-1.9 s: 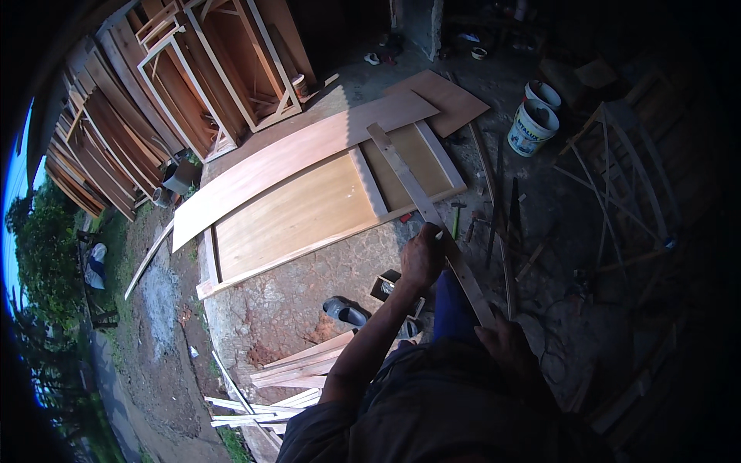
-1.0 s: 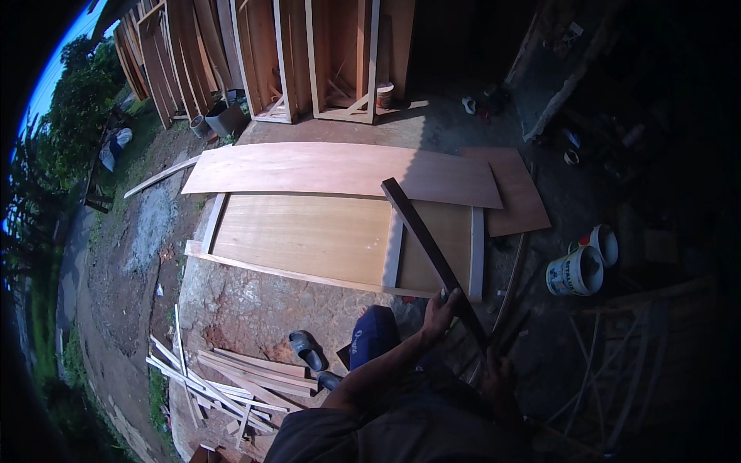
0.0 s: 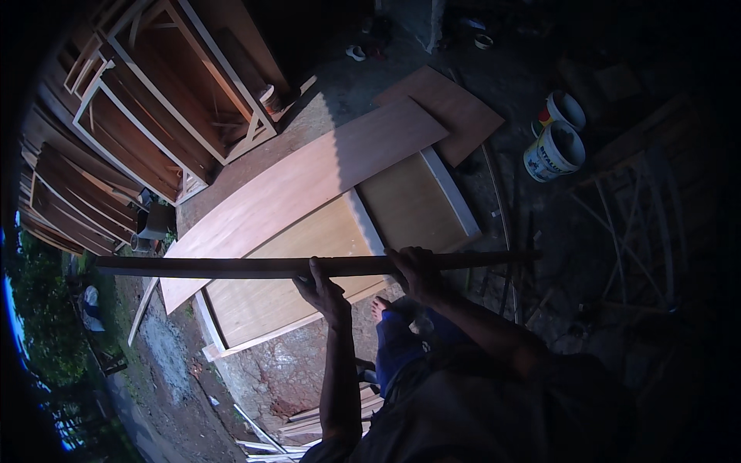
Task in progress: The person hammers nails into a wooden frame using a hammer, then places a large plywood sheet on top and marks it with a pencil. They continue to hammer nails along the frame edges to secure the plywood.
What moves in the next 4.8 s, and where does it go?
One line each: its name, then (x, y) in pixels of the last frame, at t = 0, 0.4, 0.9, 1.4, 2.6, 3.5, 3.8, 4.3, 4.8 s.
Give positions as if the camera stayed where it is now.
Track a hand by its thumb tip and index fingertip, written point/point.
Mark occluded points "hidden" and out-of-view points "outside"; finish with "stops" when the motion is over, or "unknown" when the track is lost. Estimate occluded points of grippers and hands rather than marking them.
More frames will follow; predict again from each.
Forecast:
long dark wooden strip: (330, 266) (237, 193) (370, 239) (370, 250) (397, 228) (397, 228) (397, 228) (397, 228) (381, 232)
try square with red handle: hidden hidden (436, 275) (436, 275) (436, 275) (429, 279) (438, 281) (472, 228) (482, 225)
green pencil: hidden hidden hidden hidden (483, 233) (460, 273) (452, 286) (461, 255) (482, 244)
left hand: (312, 263)/(310, 260) (224, 161)/(204, 145) (363, 251)/(358, 245) (346, 262)/(344, 253) (491, 233)/(487, 231) (414, 282)/(423, 273) (430, 288)/(425, 283) (465, 231)/(461, 234) (457, 221)/(459, 213)
right hand: (395, 275)/(389, 251) (429, 273)/(431, 244) (463, 324)/(469, 310) (444, 276)/(449, 262) (478, 248)/(481, 239) (430, 290)/(428, 286) (457, 283)/(454, 278) (460, 253)/(468, 244) (474, 240)/(476, 237)

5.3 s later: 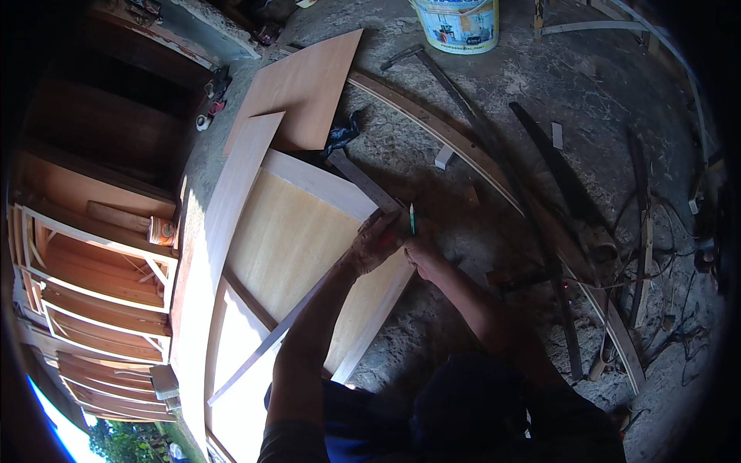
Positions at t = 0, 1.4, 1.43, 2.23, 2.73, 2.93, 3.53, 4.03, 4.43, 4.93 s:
long dark wooden strip: (295, 315) (292, 324) (296, 319) (300, 308) (308, 304) (300, 307) (289, 321) (300, 313) stops
try square with red handle: (373, 191) (346, 218) (353, 213) (392, 365) (392, 365) (392, 365) (392, 365) (392, 365) (392, 365) hidden
green pencil: (412, 221) (422, 219) (427, 208) hidden hidden hidden hidden hidden hidden hidden
hand saw: (566, 179) (566, 179) (566, 179) (566, 179) (566, 179) (571, 181) (560, 178) (461, 224) (462, 247) (462, 246)
left hand: (399, 243)/(396, 210) (396, 255)/(397, 218) (401, 252)/(404, 215) (403, 219)/(397, 196) (402, 219)/(388, 207) (387, 206)/(380, 205) (346, 201)/(341, 195) (413, 216)/(402, 198) stops
right hand: (394, 233)/(400, 225) (430, 236)/(426, 222) (431, 228)/(429, 215) (475, 355)/(473, 342) (545, 302)/(547, 283) (592, 271)/(598, 245) (599, 273)/(608, 247) (513, 316)/(519, 292) stops

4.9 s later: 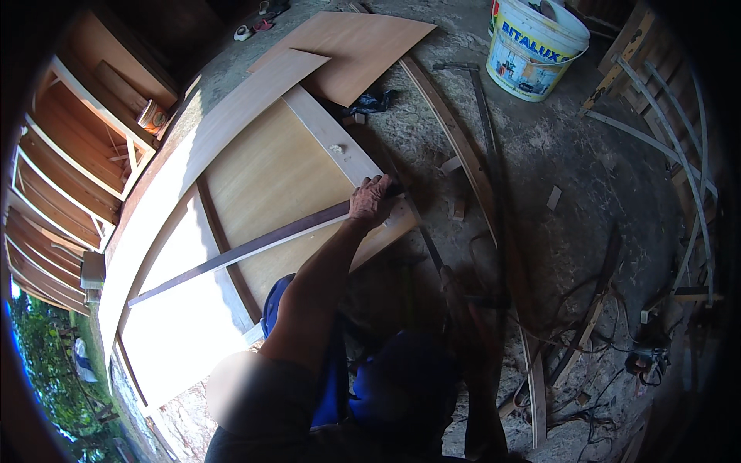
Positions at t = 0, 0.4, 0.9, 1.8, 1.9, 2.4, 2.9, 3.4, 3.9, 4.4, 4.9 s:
hand saw: (431, 245) (420, 230) (413, 217) (419, 238) (411, 215) (421, 256) (426, 267) (428, 278) (425, 274) stops
right hand: (452, 329)/(463, 307) (443, 318)/(454, 297) (442, 307)/(451, 286) (443, 326)/(456, 301) (435, 302)/(450, 276) (447, 334)/(459, 311) (443, 333)/(453, 309) (446, 350)/(454, 328) (443, 360)/(450, 335) (444, 370)/(453, 338) (443, 360)/(457, 331)

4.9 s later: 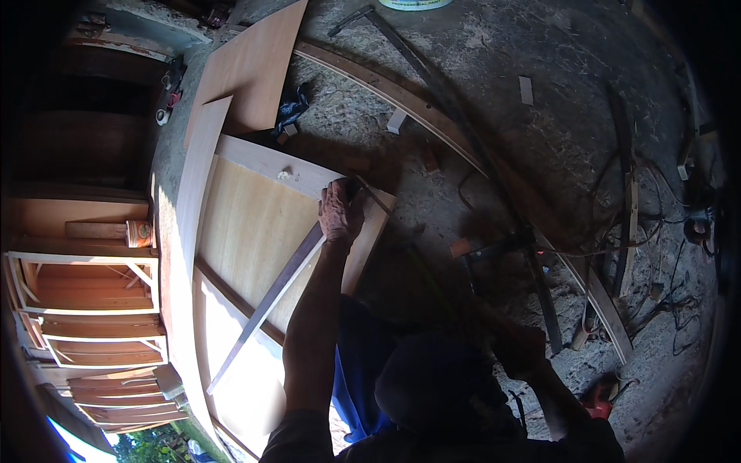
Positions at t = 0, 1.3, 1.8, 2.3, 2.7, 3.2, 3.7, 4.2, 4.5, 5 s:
hand saw: (423, 252) (404, 232) (406, 239) (415, 250) (390, 218) (390, 221) (390, 222) (398, 229) (380, 209) (429, 232)
right hand: (480, 336)/(480, 303) (462, 319)/(462, 289) (473, 328)/(473, 294) (483, 329)/(482, 298) (450, 301)/(450, 267) (454, 306)/(452, 273) (459, 310)/(458, 276) (461, 319)/(465, 285) (446, 301)/(451, 265) (476, 303)/(483, 278)

